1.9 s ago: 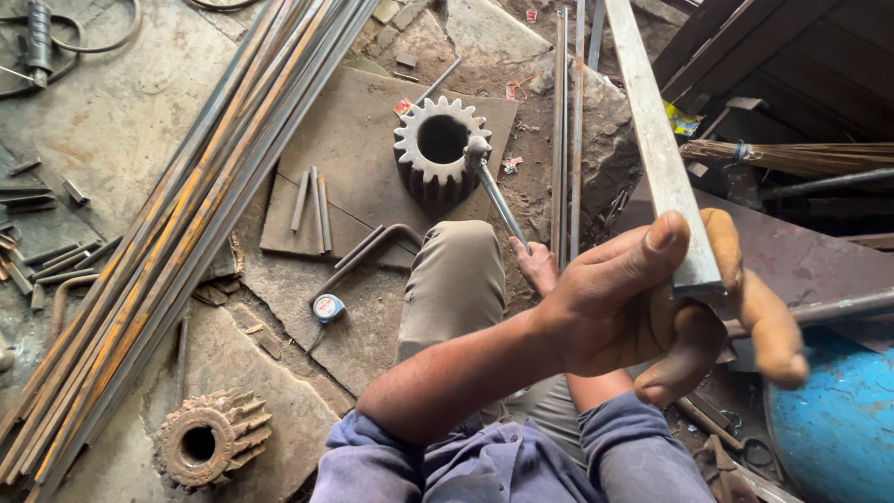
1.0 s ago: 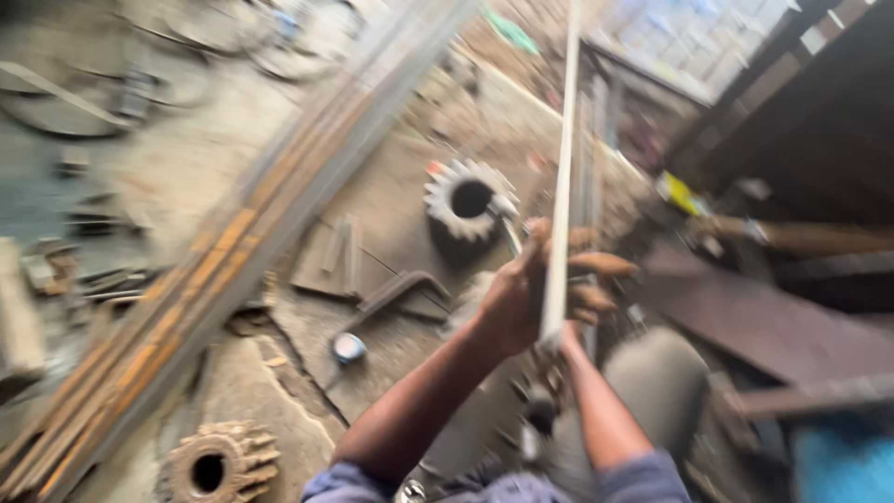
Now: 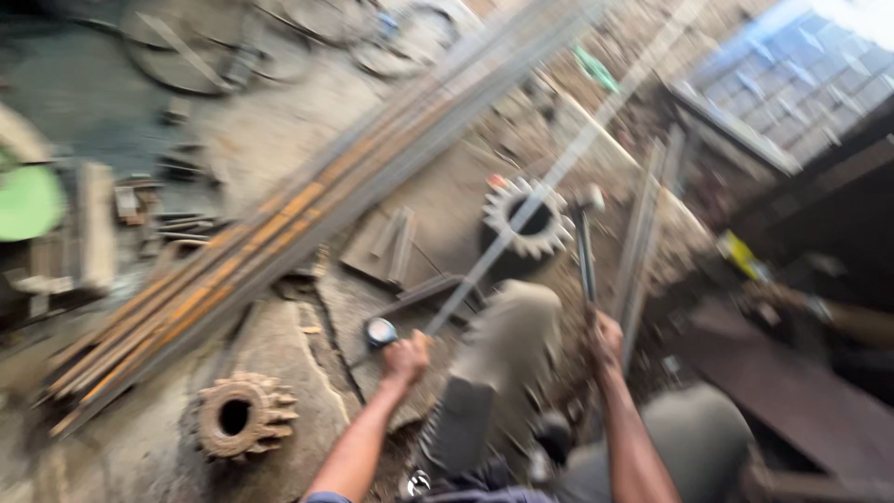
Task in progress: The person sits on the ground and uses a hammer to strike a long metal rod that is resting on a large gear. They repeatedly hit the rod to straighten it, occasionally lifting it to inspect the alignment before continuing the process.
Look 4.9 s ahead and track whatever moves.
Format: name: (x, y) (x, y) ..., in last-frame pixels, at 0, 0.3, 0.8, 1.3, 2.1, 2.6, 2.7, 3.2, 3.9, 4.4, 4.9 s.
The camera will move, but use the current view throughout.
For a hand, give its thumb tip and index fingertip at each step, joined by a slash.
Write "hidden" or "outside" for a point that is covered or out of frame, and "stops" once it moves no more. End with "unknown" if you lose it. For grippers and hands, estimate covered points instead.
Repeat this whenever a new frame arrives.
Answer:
long square metal rod: (564, 163) (528, 209) (517, 224) (503, 247) (564, 164) (578, 141) (579, 141) (580, 147) (665, 131) (709, 264) (641, 289)
steel-handled hammer: (587, 263) (612, 210) (565, 198) (556, 239) (573, 280) (576, 295) (576, 296) (569, 303) (585, 309) stops
left hand: (429, 337)/(418, 338) (417, 347)/(405, 351) (402, 371)/(395, 377) (348, 451)/(337, 452) (439, 320)/(426, 326) (441, 285)/(427, 290) (439, 282)/(424, 287) (436, 280)/(421, 286) (560, 259)/(551, 268) (717, 331)/(701, 338) (578, 253)/(571, 264)
right hand: (590, 308)/(583, 325) (606, 279)/(594, 290) (577, 251)/(570, 272) (570, 281)/(572, 304) (561, 319)/(557, 344) (550, 340)/(565, 341) (553, 341)/(567, 340) (549, 360)/(562, 350) (649, 228)/(616, 230) (679, 346)/(680, 346) outside

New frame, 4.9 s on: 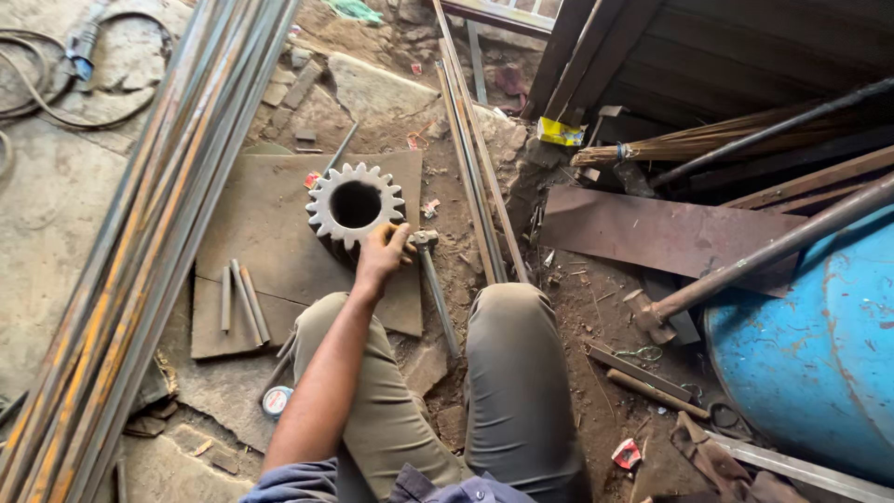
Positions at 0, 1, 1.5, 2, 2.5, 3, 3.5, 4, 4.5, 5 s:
steel-handled hammer: (437, 293) (437, 293) (437, 293) (437, 293) (437, 293) (437, 293) (371, 290) (353, 241) (354, 213) (360, 223)
long square metal rod: hidden hidden hidden hidden hidden hidden hidden hidden (225, 199) (236, 162)
left hand: (408, 224)/(410, 236) (388, 225)/(377, 229) (392, 225)/(381, 229) (391, 225)/(380, 229) (388, 222)/(378, 225) (257, 242)/(258, 241) (203, 349)/(172, 352) (183, 343)/(158, 334) (160, 328)/(158, 331) (179, 338)/(167, 329)
right hand: (577, 429)/(580, 431) (553, 391)/(562, 383) (551, 395)/(556, 391) (549, 374)/(551, 374) (544, 204)/(543, 195) (430, 351)/(424, 323) (435, 338)/(437, 328) (449, 276)/(455, 267) (448, 267)/(447, 254) (446, 273)/(444, 259)

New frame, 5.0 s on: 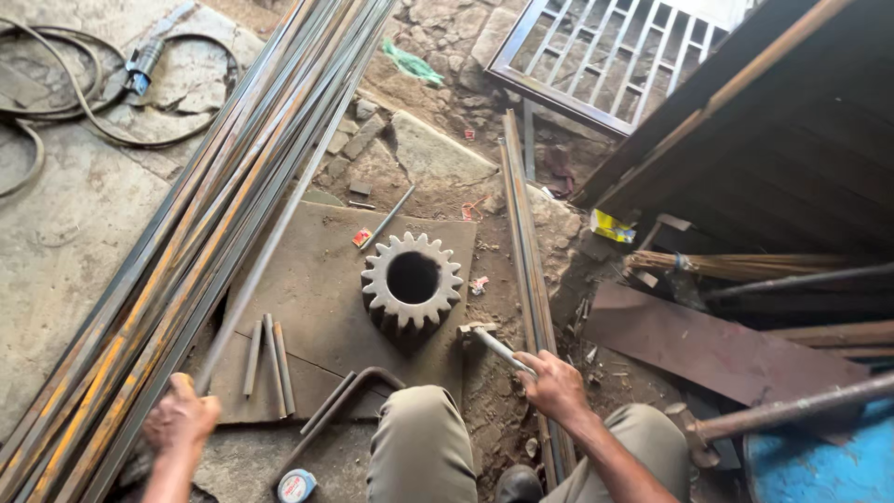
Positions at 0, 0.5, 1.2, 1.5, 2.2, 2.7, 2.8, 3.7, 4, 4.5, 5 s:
long square metal rod: (293, 205) (340, 251) (356, 239) (355, 240) (417, 216) (408, 251) (393, 276) (410, 246) (423, 198) (427, 182) (416, 215)
left hand: (198, 399)/(184, 385) (319, 448)/(299, 447) (325, 450)/(304, 449) (320, 457)/(305, 458) (365, 401)/(348, 397) (322, 477)/(314, 452) outside/(303, 490) (312, 468)/(301, 466) (346, 399)/(332, 407) (354, 372)/(355, 375) (343, 419)/(347, 433)
right hand: (519, 373)/(516, 355) (503, 373)/(503, 357) (510, 387)/(507, 369) (511, 392)/(507, 374) (512, 394)/(508, 373) (510, 400)/(509, 376) (507, 397)/(506, 373) (507, 392)/(506, 371) stops

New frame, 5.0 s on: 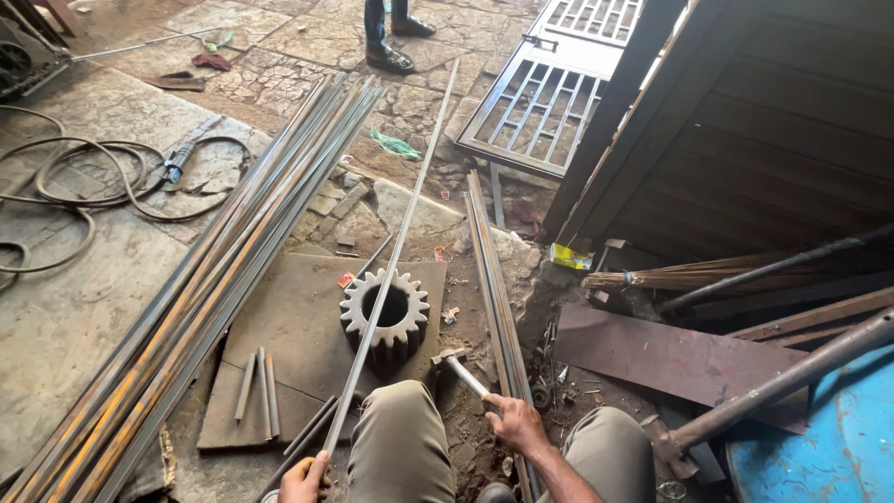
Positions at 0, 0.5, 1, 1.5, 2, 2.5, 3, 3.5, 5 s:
long square metal rod: (394, 258) (395, 257) (395, 253) (396, 253) (396, 251) (398, 246) (397, 243) (394, 248) (360, 305)
left hand: (329, 442)/(335, 458) (331, 447)/(333, 469) (329, 445)/(333, 466) (325, 452)/(326, 471) (320, 456)/(327, 467) (317, 440)/(318, 448) (313, 458)/(313, 469) (315, 459)/(309, 478) (306, 483)/(313, 458)

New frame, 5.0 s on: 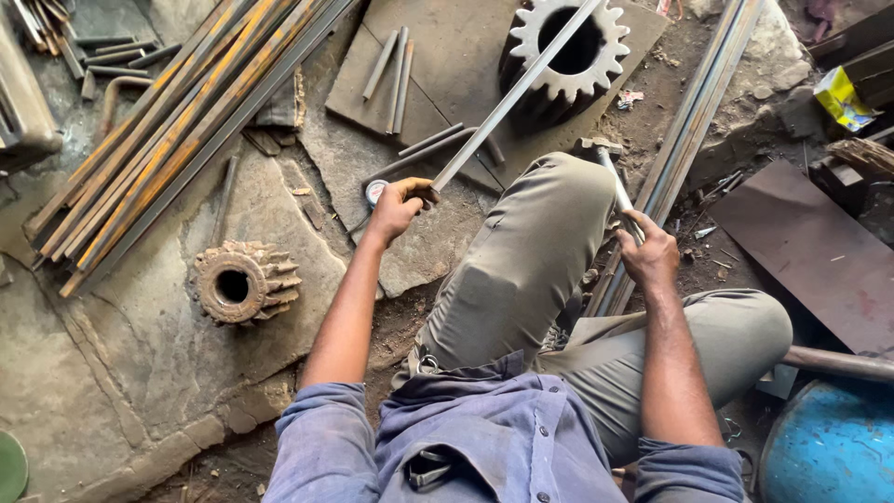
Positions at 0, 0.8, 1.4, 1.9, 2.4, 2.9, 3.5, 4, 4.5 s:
steel-handled hammer: (622, 200) (623, 199) (616, 188) (626, 214) (616, 192) (612, 194) (600, 211) (834, 41) (682, 44)
long square metal rod: (559, 42) (657, 23) outside outside (541, 61) (538, 73) (573, 47) (519, 87) (528, 93)
left hand: (419, 203)/(432, 185) (538, 159)/(531, 179) outside outside (376, 282)/(372, 287) (483, 147)/(483, 148) (499, 137)/(486, 141) (433, 179)/(420, 189) (413, 216)/(404, 215)
right hand: (619, 233)/(627, 212) (617, 238)/(628, 216) (625, 240)/(628, 235) (620, 240)/(629, 220) (610, 237)/(622, 211) (615, 234)/(624, 215) (585, 230)/(581, 240) (755, 142)/(739, 139) (655, 121)/(658, 115)

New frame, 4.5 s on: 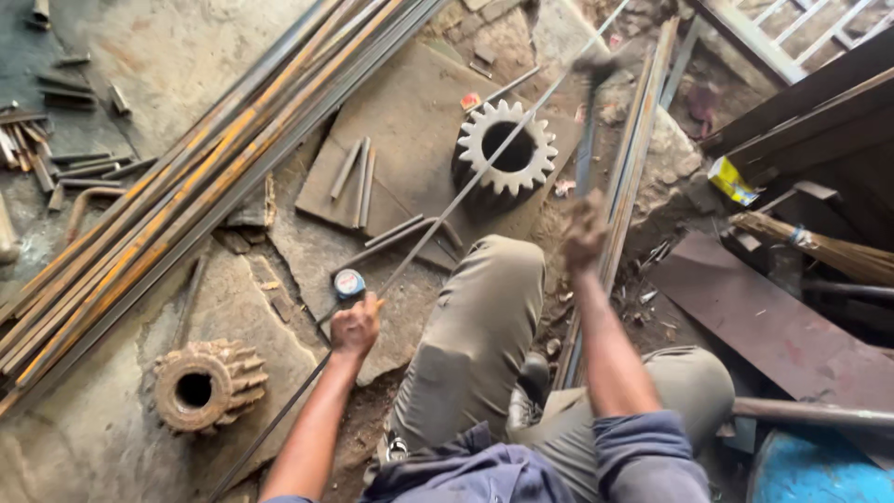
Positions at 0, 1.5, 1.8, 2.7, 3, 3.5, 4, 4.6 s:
steel-handled hammer: (587, 142) (543, 216) stops
long square metal rod: (471, 184) (513, 125) (526, 117) (577, 67) (571, 66) (570, 81) (816, 114) outside
left hand: (380, 301)/(371, 301) (395, 292)/(394, 295) (385, 319)/(387, 336) (459, 234)/(453, 233) (446, 257)/(443, 254) (429, 280)/(422, 304) (773, 283)/(791, 279) outside
right hand: (578, 202)/(580, 196) (550, 257)/(557, 250) (554, 256)/(560, 249) (558, 258)/(557, 253) (558, 258)/(559, 252) (552, 260)/(557, 254) (550, 263)/(560, 254) (548, 263)/(569, 250)

